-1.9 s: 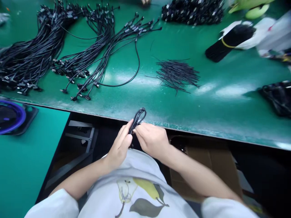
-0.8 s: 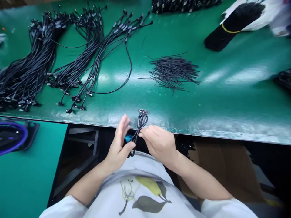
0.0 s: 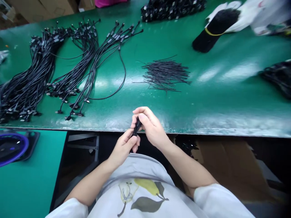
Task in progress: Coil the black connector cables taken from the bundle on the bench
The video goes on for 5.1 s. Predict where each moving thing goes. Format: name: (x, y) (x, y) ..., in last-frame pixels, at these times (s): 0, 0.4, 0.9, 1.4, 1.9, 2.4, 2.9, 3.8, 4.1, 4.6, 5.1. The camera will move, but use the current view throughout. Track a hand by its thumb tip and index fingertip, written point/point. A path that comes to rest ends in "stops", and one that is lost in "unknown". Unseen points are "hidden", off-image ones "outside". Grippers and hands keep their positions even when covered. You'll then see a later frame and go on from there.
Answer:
black connector cable: (136, 128) (149, 123) outside hidden hidden hidden hidden hidden hidden hidden hidden
black connector cable: (124, 82) (124, 82) (124, 82) (123, 89) (111, 80) (91, 40) (115, 118) (126, 126) (128, 126) (135, 141) (135, 138)
left hand: (136, 134)/(140, 132) (146, 127)/(147, 134) unknown
right hand: (139, 114)/(135, 113) (153, 108)/(150, 105) outside unknown

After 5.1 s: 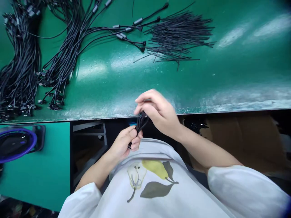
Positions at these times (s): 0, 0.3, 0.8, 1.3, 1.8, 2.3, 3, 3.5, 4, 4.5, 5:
black connector cable: (140, 124) (140, 131) (132, 112) (144, 101) (139, 107) (131, 126) (131, 95) (127, 122) (137, 106) (148, 101) hidden
black twist tie: hidden hidden hidden (192, 53) (138, 115) hidden hidden (128, 122) hidden hidden hidden
left hand: (138, 129)/(140, 137) (140, 131)/(139, 136) (131, 114)/(133, 125) (139, 106)/(143, 115) (137, 114)/(144, 110) (136, 128)/(133, 111) (132, 113)/(128, 92) (118, 112)/(137, 121) (135, 120)/(139, 105) (151, 118)/(147, 101) (131, 114)/(135, 111)
right hand: (142, 109)/(133, 110) (142, 132)/(146, 129) (187, 45)/(177, 51) (203, 47)/(200, 50) (145, 122)/(142, 125) (137, 131)/(135, 128) (131, 105)/(134, 112) (133, 121)/(138, 125) (132, 114)/(144, 124) (157, 90)/(148, 96) unknown

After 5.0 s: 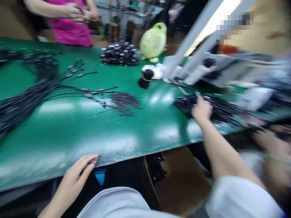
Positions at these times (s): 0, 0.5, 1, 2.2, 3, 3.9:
black connector cable: hidden hidden (40, 105) outside (34, 156) (80, 180)
left hand: (93, 164)/(98, 158) (15, 127)/(8, 119) (27, 129)/(32, 124) outside outside/(4, 176) (69, 177)/(83, 190)

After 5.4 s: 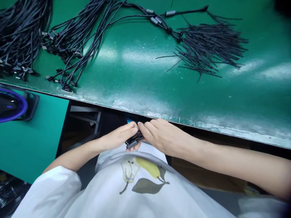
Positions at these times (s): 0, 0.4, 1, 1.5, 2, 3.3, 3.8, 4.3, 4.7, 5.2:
black connector cable: (135, 139) (139, 143) (140, 141) (149, 126) (153, 120) (143, 101) (143, 115) (131, 100) (125, 111) (131, 116)
left hand: (141, 128)/(139, 136) (147, 136)/(145, 147) (148, 135)/(144, 147) (149, 126)/(144, 135) (155, 119)/(146, 129) (134, 106)/(141, 106) (134, 118)/(143, 116) (125, 107)/(132, 91) (128, 118)/(135, 122) (134, 128)/(130, 103)
right hand: (146, 133)/(143, 127) (148, 132)/(149, 134) (150, 137)/(152, 135) (151, 127)/(154, 125) (156, 118)/(160, 118) (140, 115)/(132, 108) (138, 123)/(141, 117) (131, 103)/(132, 112) (136, 116)/(136, 119) (138, 119)/(137, 120)

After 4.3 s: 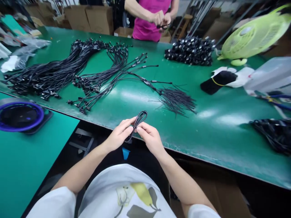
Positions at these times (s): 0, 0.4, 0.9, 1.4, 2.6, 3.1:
black connector cable: (137, 124) (131, 131) (136, 134) (136, 131) (148, 131) (157, 124)
left hand: (133, 128)/(138, 118) (133, 137)/(137, 142) (139, 144)/(135, 126) (136, 133)/(141, 131) (147, 132)/(147, 138) (152, 126)/(150, 138)
right hand: (137, 125)/(136, 132) (140, 134)/(139, 138) (142, 137)/(140, 139) (142, 135)/(145, 144) (148, 128)/(146, 123) (165, 122)/(157, 117)

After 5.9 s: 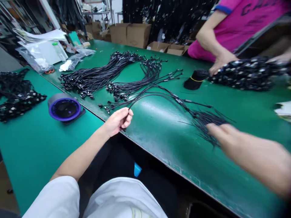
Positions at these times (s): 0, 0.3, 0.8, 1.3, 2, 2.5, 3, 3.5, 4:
black connector cable: (152, 94) (167, 143) (166, 163) (146, 128) (147, 131) (167, 153) (162, 160) (168, 177) (163, 173)
left hand: (130, 111)/(132, 117) (159, 154)/(162, 157) (154, 161)/(157, 171) (128, 128)/(137, 128) (125, 132)/(133, 126) (164, 162)/(162, 173) (166, 170)/(159, 173) (165, 173)/(164, 190) (168, 169)/(161, 181)

